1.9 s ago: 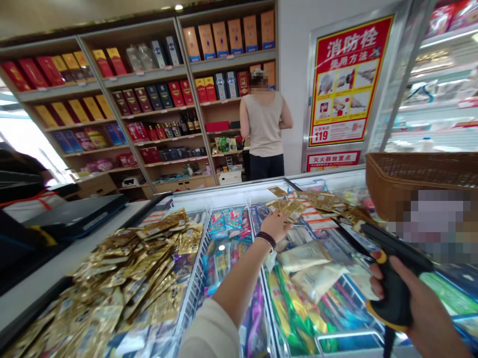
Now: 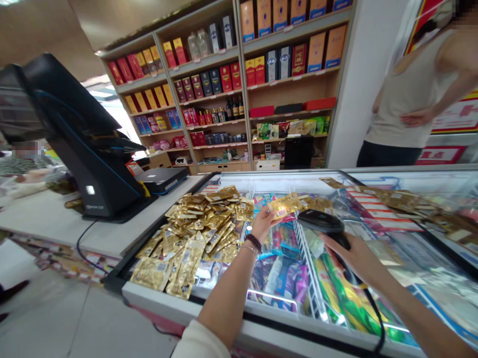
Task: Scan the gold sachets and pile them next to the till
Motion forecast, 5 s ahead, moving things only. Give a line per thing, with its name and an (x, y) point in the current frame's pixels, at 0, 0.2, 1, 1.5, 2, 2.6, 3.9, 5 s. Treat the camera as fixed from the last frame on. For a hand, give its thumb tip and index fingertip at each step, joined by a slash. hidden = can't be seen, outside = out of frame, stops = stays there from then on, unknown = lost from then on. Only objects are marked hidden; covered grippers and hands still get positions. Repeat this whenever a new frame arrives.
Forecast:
black and yellow barcode scanner: (334, 239) (335, 240) (294, 225) (307, 225) (386, 230) (380, 232) (337, 237) (302, 226)
gold foil sachet: (285, 206) (286, 205) (228, 202) (194, 200) hidden hidden hidden hidden
gold foil sachet: hidden hidden hidden hidden (312, 205) (316, 203) (289, 203) (209, 191)
right hand: (318, 236)/(331, 254) (317, 237)/(331, 254) (280, 221)/(288, 223) (292, 220)/(300, 222) (377, 216)/(371, 221) (368, 215)/(367, 224) (321, 232)/(334, 250) (286, 220)/(294, 223)

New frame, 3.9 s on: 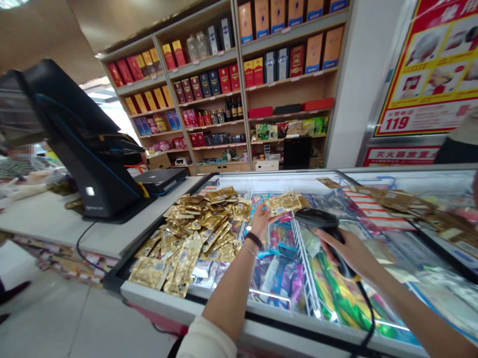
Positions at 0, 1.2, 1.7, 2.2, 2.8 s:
black and yellow barcode scanner: (329, 236) (296, 225) (324, 227) (357, 230) (361, 229)
gold foil sachet: (285, 203) (206, 192) (193, 203) hidden hidden
left hand: (273, 204)/(272, 201) (204, 190)/(202, 186) (197, 203)/(195, 201) (258, 197)/(256, 190) (314, 213)/(308, 210)
right hand: (314, 231)/(326, 249) (281, 220)/(289, 222) unknown

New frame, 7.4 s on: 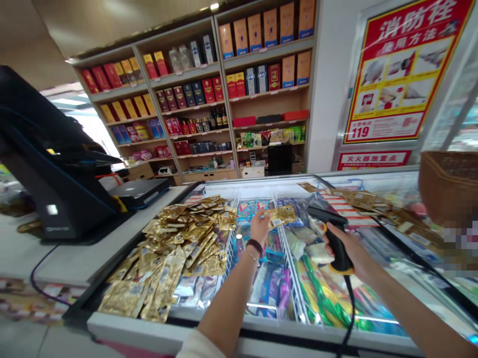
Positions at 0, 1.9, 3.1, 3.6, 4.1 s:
black and yellow barcode scanner: (335, 239) hidden (467, 275) (471, 276) hidden
gold foil sachet: (281, 216) (182, 209) hidden hidden hidden
gold foil sachet: hidden hidden (347, 194) (348, 196) (307, 213)
small bunch of gold sachets: hidden hidden (363, 197) (364, 200) (324, 211)
left hand: (272, 212)/(271, 213) (185, 218)/(190, 215) (379, 216)/(372, 200) (369, 211)/(367, 205) (310, 226)/(311, 225)

